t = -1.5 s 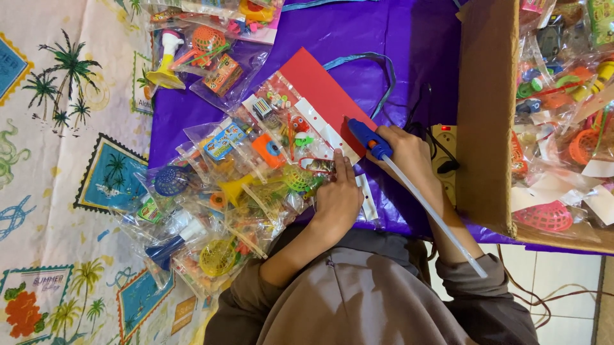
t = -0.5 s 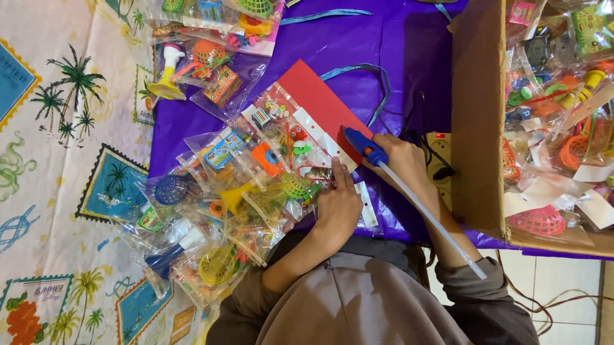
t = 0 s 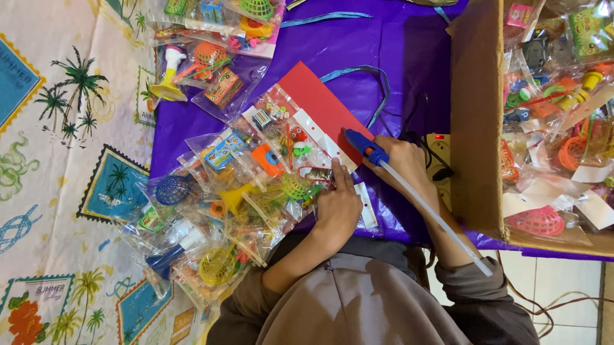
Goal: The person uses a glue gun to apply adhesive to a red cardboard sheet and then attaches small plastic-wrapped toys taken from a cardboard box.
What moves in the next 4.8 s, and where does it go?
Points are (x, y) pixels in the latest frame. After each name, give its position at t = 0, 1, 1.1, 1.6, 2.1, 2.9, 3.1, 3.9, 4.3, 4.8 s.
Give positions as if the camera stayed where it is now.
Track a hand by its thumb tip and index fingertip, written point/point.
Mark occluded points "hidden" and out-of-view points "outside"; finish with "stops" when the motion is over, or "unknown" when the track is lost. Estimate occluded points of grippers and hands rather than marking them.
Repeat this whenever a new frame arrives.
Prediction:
blue hot glue gun: (367, 149) (369, 148) (369, 149) (369, 149) (367, 139) (388, 151) (393, 155) (385, 149) (380, 149) (374, 145)
green toy in clear packet with white header: (364, 213) (364, 213) (364, 213) (364, 213) (364, 213) (348, 222) (327, 225) (336, 165) (333, 161) (331, 161)
left hand: (357, 200)/(343, 171) (357, 200)/(343, 171) (357, 200)/(343, 171) (356, 199)/(343, 171) (355, 198)/(343, 170) (349, 199)/(346, 178) (326, 200)/(325, 184) (343, 145)/(338, 129) (333, 146)/(334, 139) (336, 142)/(333, 133)
right hand: (368, 159)/(375, 152) (368, 159)/(382, 159) (367, 158)/(381, 158) (368, 159)/(379, 158) (364, 153)/(378, 157) (375, 161)/(387, 160) (376, 162)/(385, 164) (367, 161)/(375, 156) (363, 159)/(371, 155) (366, 156)/(371, 151)

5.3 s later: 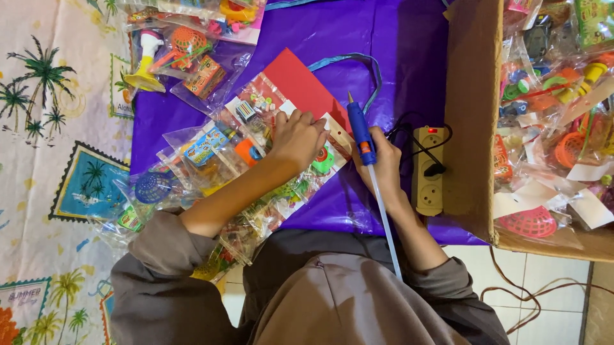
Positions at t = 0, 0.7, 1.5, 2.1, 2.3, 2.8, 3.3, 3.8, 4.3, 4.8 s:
blue hot glue gun: (362, 135) (388, 128) (381, 131) (377, 134) (376, 135) (373, 135) (372, 140) (373, 142) (373, 143) (391, 144)
green toy in clear packet with white header: (322, 153) (326, 154) (328, 153) (327, 154) (326, 153) (328, 154) (327, 155) (327, 156) (332, 144) (333, 147)
left hand: (326, 132)/(323, 123) (324, 134)/(326, 120) (325, 138)/(323, 128) (325, 134)/(325, 128) (325, 136)/(326, 125) (337, 140)/(330, 127) (335, 143)/(328, 133) (336, 149)/(332, 138) (354, 176)/(334, 127) (334, 161)/(334, 132)
right hand: (355, 148)/(359, 142) (370, 135)/(374, 134) (362, 136)/(370, 132) (360, 142)/(367, 137) (361, 141)/(367, 135) (359, 142)/(364, 134) (359, 146)/(363, 137) (358, 149)/(362, 139) (361, 149)/(364, 140) (371, 146)/(371, 142)

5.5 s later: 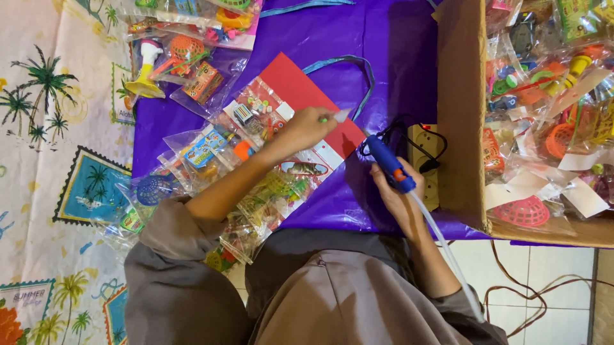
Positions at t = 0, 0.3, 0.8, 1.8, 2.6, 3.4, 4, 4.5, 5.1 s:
blue hot glue gun: (390, 165) (362, 157) (357, 151) (358, 148) (352, 136) (392, 141) (386, 145) (389, 148) (390, 150)
green toy in clear packet with white header: (325, 121) (325, 117) (324, 117) (324, 118) (327, 124) (327, 141) (325, 143) (325, 143) (317, 144)
left hand: (339, 128)/(335, 126) (337, 114)/(332, 116) (340, 115)/(332, 118) (338, 115)/(331, 114) (332, 115)/(333, 119) (342, 144)/(337, 131) (343, 156)/(329, 128) (340, 151)/(329, 128) (340, 161)/(332, 133)
right hand: (373, 168)/(378, 170) (349, 165)/(362, 166) (346, 159)/(361, 163) (347, 156)/(368, 171) (342, 148)/(368, 152) (380, 149)/(391, 155) (375, 152)/(385, 155) (378, 154)/(387, 158) (377, 155)/(383, 155)

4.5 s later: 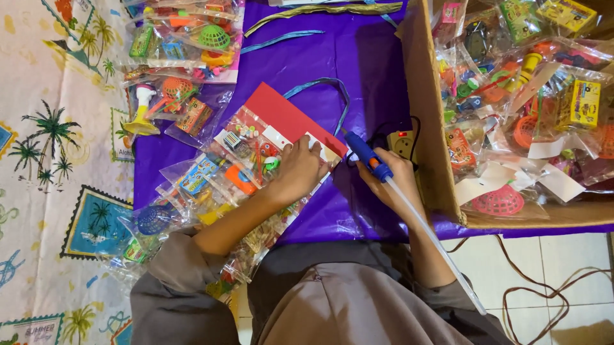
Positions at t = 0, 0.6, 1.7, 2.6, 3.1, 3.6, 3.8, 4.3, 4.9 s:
blue hot glue gun: (369, 158) (371, 160) (363, 171) (352, 165) (352, 164) (354, 165) (353, 165) (353, 162) (340, 146)
green toy in clear packet with white header: (313, 160) (306, 162) (313, 146) stops
left hand: (328, 166)/(315, 146) (330, 175)/(319, 150) (326, 146)/(318, 151) (323, 139)/(318, 149) stops
right hand: (360, 165)/(369, 167) (359, 165)/(365, 165) (351, 179)/(362, 176) (340, 172)/(357, 170) (340, 171)/(356, 171) (341, 172)/(357, 171) (340, 173)/(356, 171) (341, 171)/(357, 168) (338, 160)/(355, 152)

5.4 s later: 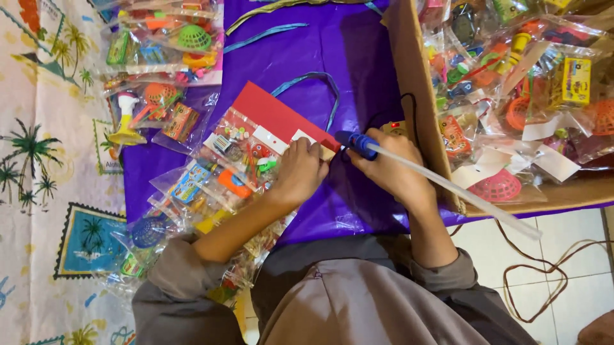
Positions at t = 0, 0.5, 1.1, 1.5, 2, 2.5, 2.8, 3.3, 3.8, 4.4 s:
blue hot glue gun: (359, 145) (353, 150) (362, 152) (365, 158) (366, 159) (363, 160) (364, 161) (359, 169) (351, 169) (352, 165)
left hand: (324, 165)/(316, 149) (320, 166)/(316, 147) (326, 168)/(320, 149) (327, 164)/(319, 151) (325, 158)/(317, 150) (323, 156)/(318, 158) (317, 150)/(315, 157) stops
right hand: (350, 156)/(366, 150) (346, 160)/(357, 155) (352, 159)/(363, 152) (355, 166)/(366, 161) (356, 169)/(366, 165) (353, 170)/(364, 165) (355, 171)/(366, 167) (351, 178)/(362, 175) (342, 176)/(355, 172) (341, 174)/(357, 171)

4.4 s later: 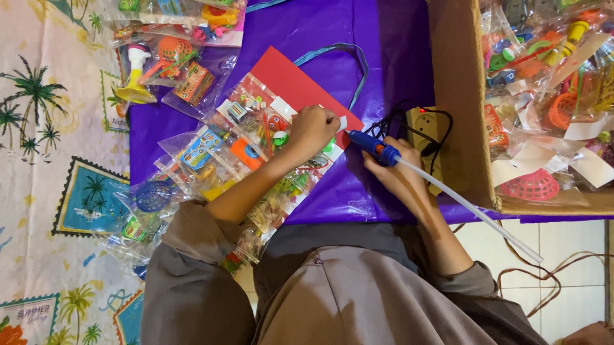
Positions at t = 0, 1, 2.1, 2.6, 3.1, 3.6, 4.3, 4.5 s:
blue hot glue gun: (375, 149) (379, 150) (380, 152) (380, 152) (375, 144) (382, 138) (389, 136) (390, 135)
green toy in clear packet with white header: (331, 137) (331, 137) (331, 138) (331, 138) (331, 138) (330, 131) (313, 135) (314, 134)
left hand: (336, 125)/(336, 132) (337, 125)/(335, 133) (337, 123)/(335, 134) (338, 123)/(335, 134) (338, 123)/(334, 135) (341, 128)/(339, 132) (346, 155)/(343, 137) (348, 150)/(346, 134)
right hand: (362, 157)/(380, 155) (365, 159)/(384, 158) (369, 162)/(386, 160) (369, 162)/(388, 159) (365, 157)/(383, 149) (375, 151)/(391, 146) (378, 143)/(391, 141) (379, 144)/(391, 140)

